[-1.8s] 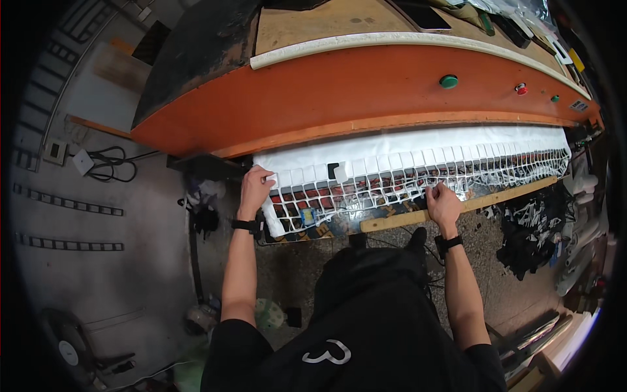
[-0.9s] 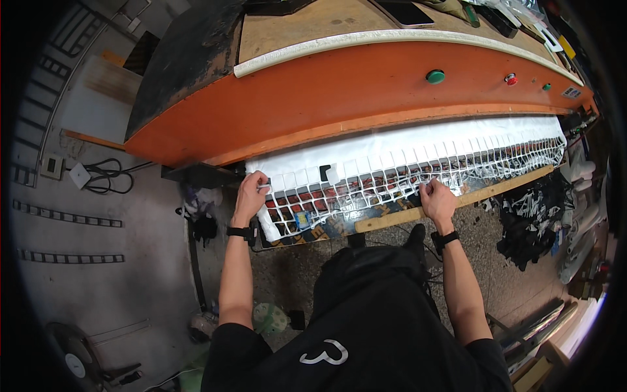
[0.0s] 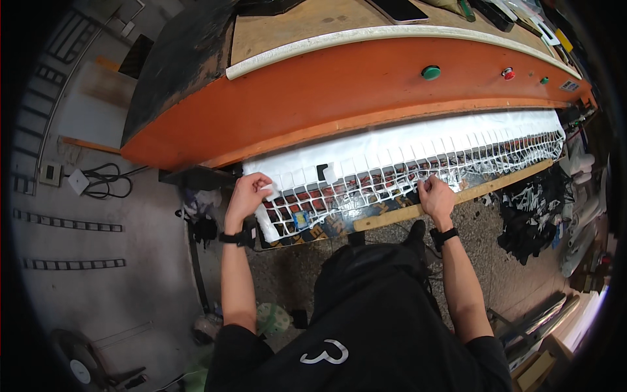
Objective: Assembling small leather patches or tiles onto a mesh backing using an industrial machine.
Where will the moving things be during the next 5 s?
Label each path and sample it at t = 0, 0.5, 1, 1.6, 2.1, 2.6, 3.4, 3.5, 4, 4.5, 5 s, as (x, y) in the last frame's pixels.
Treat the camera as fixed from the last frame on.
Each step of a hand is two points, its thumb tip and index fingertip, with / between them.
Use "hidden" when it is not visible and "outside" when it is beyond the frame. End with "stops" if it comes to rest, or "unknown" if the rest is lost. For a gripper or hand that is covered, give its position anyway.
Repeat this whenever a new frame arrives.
stack of small white patches: (269, 189) (272, 183) (272, 181) (271, 196) (281, 181) (281, 179) (292, 178) stops
left hand: (270, 194)/(269, 184) (274, 188)/(273, 178) (273, 186)/(271, 178) (272, 199)/(271, 189) (283, 185)/(283, 174) (283, 185)/(281, 177) (294, 185)/(294, 172) (294, 183)/(294, 171) (295, 182)/(294, 173) stops

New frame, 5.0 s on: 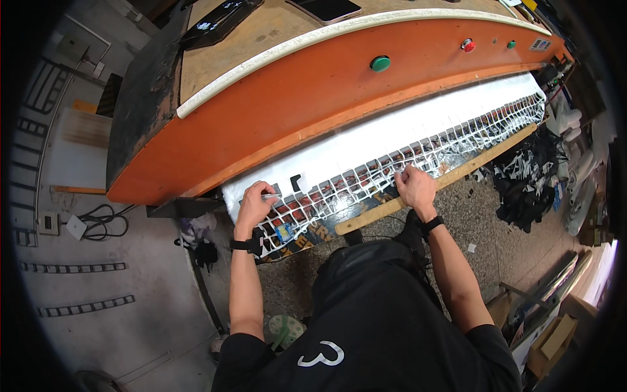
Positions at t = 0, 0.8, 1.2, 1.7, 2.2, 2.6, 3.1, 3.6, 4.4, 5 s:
stack of small white patches: (270, 195) (283, 187) (282, 188) (298, 187) (303, 186) (303, 179) (305, 182) (315, 178) (317, 175) (326, 170)
left hand: (275, 198)/(270, 191) (286, 195)/(282, 181) (286, 195)/(280, 184) (304, 193)/(298, 177) (305, 189)/(299, 180) (307, 185)/(304, 173) (308, 185)/(302, 176) (318, 181)/(314, 166) (323, 182)/(315, 169) (329, 177)/(323, 162)

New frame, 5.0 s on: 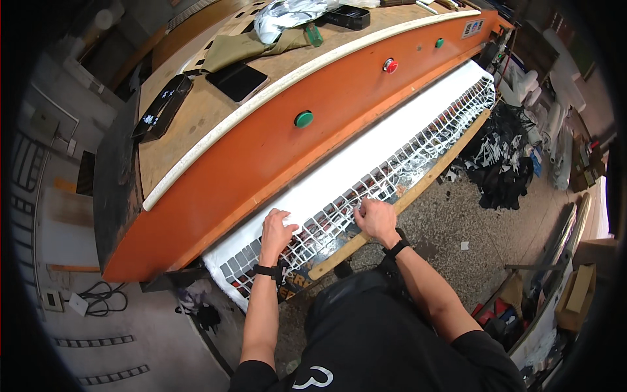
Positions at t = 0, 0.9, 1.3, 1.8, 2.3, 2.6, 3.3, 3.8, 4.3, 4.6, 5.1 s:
stack of small white patches: (291, 221) (296, 218) (296, 214) (298, 215) (306, 219) (329, 208) (377, 175) (395, 169) (398, 154) (398, 153) (401, 142)
left hand: (295, 227)/(287, 215) (302, 224)/(295, 209) (301, 222)/(295, 209) (301, 220)/(293, 210) (311, 218)/(307, 209) (333, 205)/(327, 198) (375, 171)/(369, 165) (390, 162)/(387, 156) (397, 149)/(385, 138) (385, 143)/(390, 141) (389, 141)/(392, 140)
right hand: (356, 209)/(365, 213) (355, 210)/(364, 213) (355, 209)/(363, 211) (354, 209)/(363, 212) (336, 223)/(340, 211) (343, 208)/(333, 206) (384, 177)/(380, 165) (457, 136)/(447, 133) (404, 154)/(398, 149) (402, 149)/(395, 147) (406, 136)/(395, 132)

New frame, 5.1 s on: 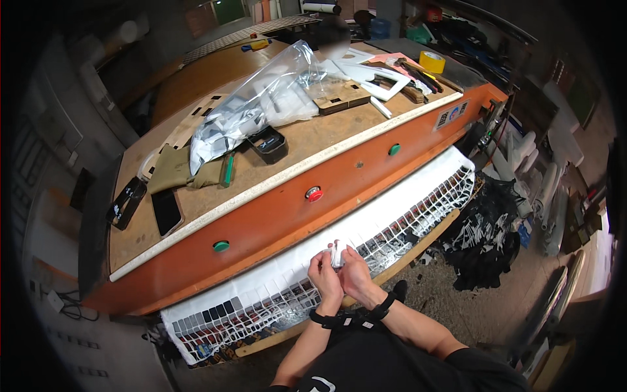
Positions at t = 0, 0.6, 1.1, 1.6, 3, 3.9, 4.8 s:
stack of small white patches: (337, 255) (338, 244) (390, 68) (324, 65) hidden hidden hidden
left hand: (324, 253)/(328, 252) (339, 251)/(335, 246) (292, 294)/(289, 291) (275, 325)/(273, 324) (249, 301)/(244, 296) (252, 299)/(246, 296) (254, 297)/(249, 293)
right hand: (344, 250)/(334, 244) (343, 242)/(338, 240) (390, 65)/(390, 63) (333, 52)/(331, 53) (370, 262)/(378, 265) stops

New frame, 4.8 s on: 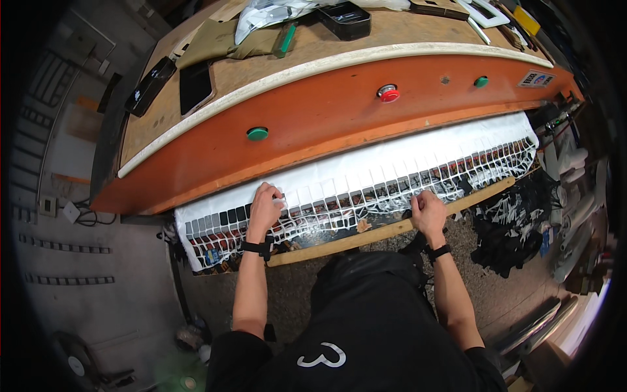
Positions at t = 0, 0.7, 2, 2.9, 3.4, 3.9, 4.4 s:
stack of small white patches: (279, 199) (289, 198) (301, 196) (299, 195) (309, 191) (309, 190) (322, 189)
left hand: (281, 204)/(277, 198) (291, 203)/(289, 190) (303, 205)/(300, 190) (301, 201)/(295, 193) (315, 198)/(311, 185) (312, 197)/(307, 186) (323, 198)/(320, 182)

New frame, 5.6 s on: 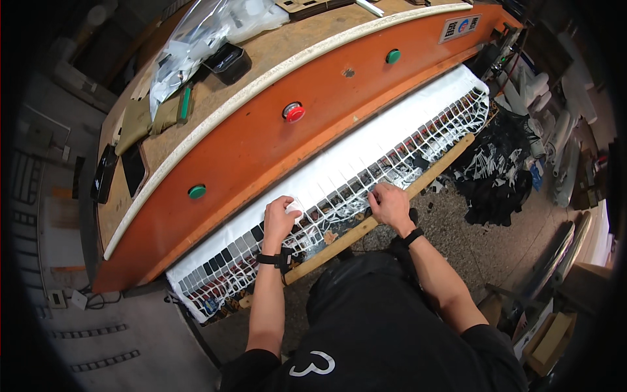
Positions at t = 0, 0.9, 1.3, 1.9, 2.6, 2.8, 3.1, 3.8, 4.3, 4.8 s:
stack of small white patches: (294, 208) (295, 208) (303, 201) (303, 204) (311, 194) (311, 194) (310, 195) (336, 203) (340, 194) (368, 78)
left hand: (298, 214)/(291, 202) (301, 214)/(289, 204) (309, 207)/(300, 194) (310, 208)/(299, 199) (316, 202)/(309, 188) (316, 202)/(310, 189) (317, 200)/(308, 190) (339, 204)/(330, 193) (339, 199)/(333, 184) (325, 210)/(308, 192)
right hand: (371, 194)/(377, 198) (371, 195)/(376, 197) (370, 194)/(376, 197) (370, 194)/(376, 196) (370, 195)/(376, 197) (370, 194)/(376, 197) (369, 194)/(376, 197) (354, 188)/(336, 192) (345, 200)/(343, 187) (374, 72)/(371, 69)

